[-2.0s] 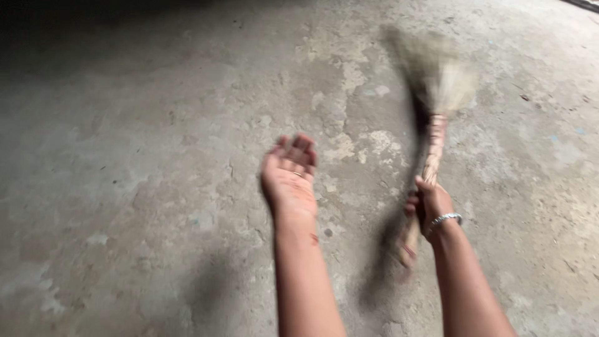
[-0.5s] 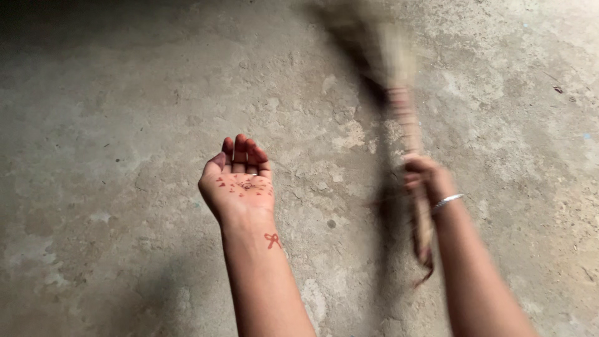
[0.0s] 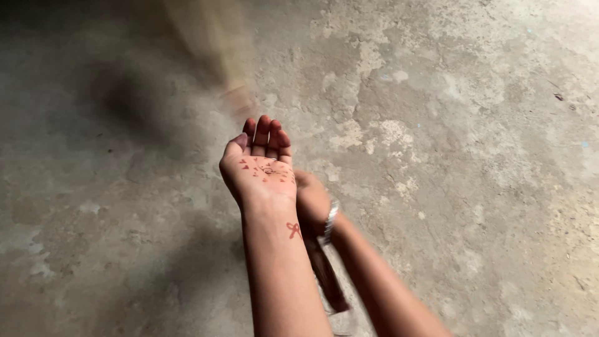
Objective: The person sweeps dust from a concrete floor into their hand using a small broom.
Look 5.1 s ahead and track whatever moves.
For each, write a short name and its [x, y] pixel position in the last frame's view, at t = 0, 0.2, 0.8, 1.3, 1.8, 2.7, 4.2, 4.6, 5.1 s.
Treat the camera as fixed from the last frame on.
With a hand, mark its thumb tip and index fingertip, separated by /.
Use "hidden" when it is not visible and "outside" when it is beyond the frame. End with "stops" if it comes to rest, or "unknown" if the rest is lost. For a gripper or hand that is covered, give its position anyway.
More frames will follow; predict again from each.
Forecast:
small straw broom: [253, 122] [264, 150] [300, 119] [456, 130] [209, 196] [208, 183] [288, 120] [406, 127] [204, 149]
left hand: [238, 139]/[247, 125] [236, 140]/[246, 127] [238, 140]/[247, 124] [214, 151]/[222, 134] [257, 138]/[267, 124] [239, 139]/[247, 125] [239, 142]/[247, 127] [221, 148]/[228, 133] [238, 143]/[247, 130]
right hand: [289, 180]/[289, 184] [320, 189]/[315, 185] [310, 183]/[305, 191] [438, 147]/[434, 149] [287, 210]/[286, 202] [271, 219]/[268, 201] [293, 185]/[296, 181] [404, 157]/[397, 159] [257, 206]/[261, 190]

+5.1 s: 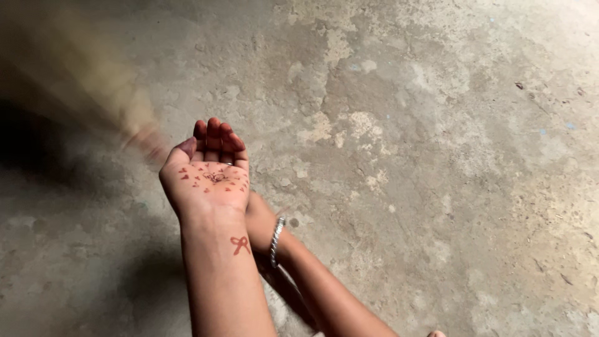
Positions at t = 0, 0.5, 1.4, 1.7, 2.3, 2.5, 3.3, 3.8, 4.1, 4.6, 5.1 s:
small straw broom: [157, 150] [439, 114] [423, 118] [149, 168] [397, 114] [155, 163] [155, 162] [434, 124] [140, 109] [328, 133] [104, 213]
left hand: [191, 142]/[200, 127] [163, 150]/[171, 134] [156, 152]/[163, 134] [175, 144]/[182, 128] [159, 144]/[166, 125] [180, 140]/[188, 123] [174, 144]/[180, 128] [153, 151]/[158, 134] [188, 141]/[151, 159] [338, 168]/[313, 142] [183, 203]/[124, 214]
right hand: [222, 209]/[226, 191] [404, 123]/[405, 124] [386, 130]/[386, 132] [233, 216]/[229, 189] [361, 144]/[362, 145] [229, 216]/[222, 202] [230, 220]/[230, 206] [400, 134]/[401, 139] [235, 180]/[232, 166] [350, 179]/[360, 154] [340, 174]/[359, 153]

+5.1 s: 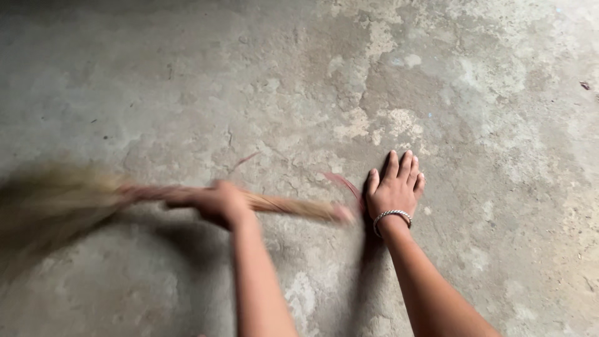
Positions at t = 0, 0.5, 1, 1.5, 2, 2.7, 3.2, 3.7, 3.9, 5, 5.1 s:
small straw broom: [154, 194] [278, 86] [372, 118] [136, 193] [381, 69] [424, 116] [214, 146] [208, 97] [117, 197] [358, 101] [345, 80]
left hand: [223, 189]/[171, 196] [317, 136]/[287, 106] [390, 155]/[369, 121] [212, 146]/[204, 153] [391, 114]/[370, 87] [410, 157]/[388, 106] [275, 157]/[246, 157] [276, 131]/[240, 117] [180, 166]/[119, 183] [376, 126]/[338, 93] [363, 107]/[327, 75]
right hand: [374, 171]/[396, 151] [375, 174]/[395, 155] [382, 176]/[401, 157] [374, 171]/[396, 151] [380, 176]/[395, 158] [387, 177]/[397, 157] [374, 175]/[395, 154] stops

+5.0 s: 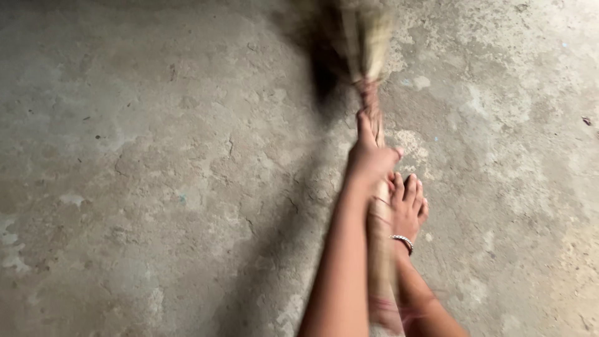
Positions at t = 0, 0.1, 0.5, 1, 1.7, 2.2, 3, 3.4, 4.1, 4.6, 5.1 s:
small straw broom: [373, 122] [363, 99] [193, 180] [238, 95] [338, 102] [369, 134] [372, 139] [124, 138] [236, 117] [381, 141] [273, 157]
left hand: [389, 149]/[352, 110] [380, 130]/[344, 92] [256, 163]/[213, 177] [293, 129]/[257, 119] [367, 152]/[355, 140] [390, 165]/[374, 134] [389, 175]/[366, 140] [218, 151]/[152, 146] [288, 165]/[237, 149] [387, 182]/[346, 155] [311, 127]/[297, 111]
right hand: [383, 192]/[401, 172] [381, 193]/[400, 173] [377, 191]/[401, 173] [376, 193]/[399, 174] [382, 196]/[397, 177] [387, 195]/[404, 178] [387, 194]/[401, 176] [377, 192]/[400, 174] [375, 192]/[398, 173] [398, 183]/[399, 173] [299, 193]/[291, 173]

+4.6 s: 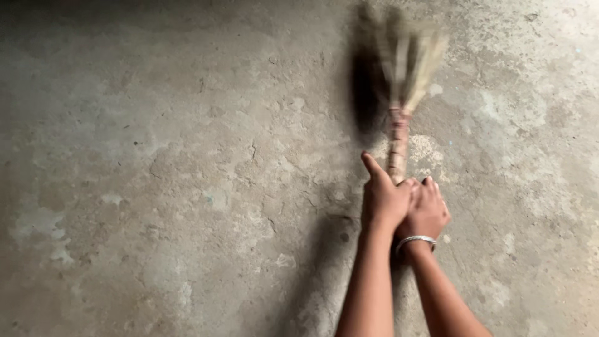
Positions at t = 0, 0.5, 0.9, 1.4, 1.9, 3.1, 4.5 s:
small straw broom: [398, 148] [295, 164] [430, 165] [242, 225] [412, 137] [429, 156] [359, 177]
left hand: [405, 186]/[364, 162] [334, 133]/[320, 118] [318, 156]/[322, 142] [267, 144]/[270, 131] [231, 167]/[229, 155] [302, 212]/[277, 196] [306, 218]/[277, 198]
right hand: [416, 188]/[417, 179] [320, 197]/[312, 178] [434, 174]/[421, 167] [299, 199]/[301, 189] [401, 160]/[409, 148] [429, 167]/[422, 161] [373, 209]/[368, 183]

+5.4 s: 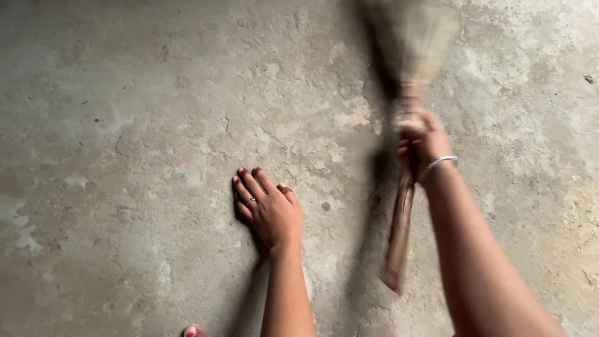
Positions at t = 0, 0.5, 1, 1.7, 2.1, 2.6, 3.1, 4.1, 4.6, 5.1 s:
small straw broom: [409, 112] [235, 186] [447, 110] [457, 101] [189, 171] [428, 89] [316, 119] [448, 108] [188, 164] [419, 89]
left hand: [279, 185]/[253, 168] [286, 185]/[251, 170] [239, 151]/[231, 120] [221, 120]/[209, 82] [248, 102]/[240, 80] [211, 136]/[208, 126] [212, 136]/[208, 122] [200, 148]/[192, 135] [215, 142]/[208, 131] [178, 152]/[167, 142]
right hand: [400, 130]/[405, 112] [281, 205]/[259, 172] [425, 116]/[425, 119] [441, 113]/[441, 112] [263, 179]/[261, 147] [404, 103]/[403, 105] [342, 167]/[337, 144] [425, 133]/[434, 124] [266, 199]/[261, 176] [382, 124]/[387, 124]

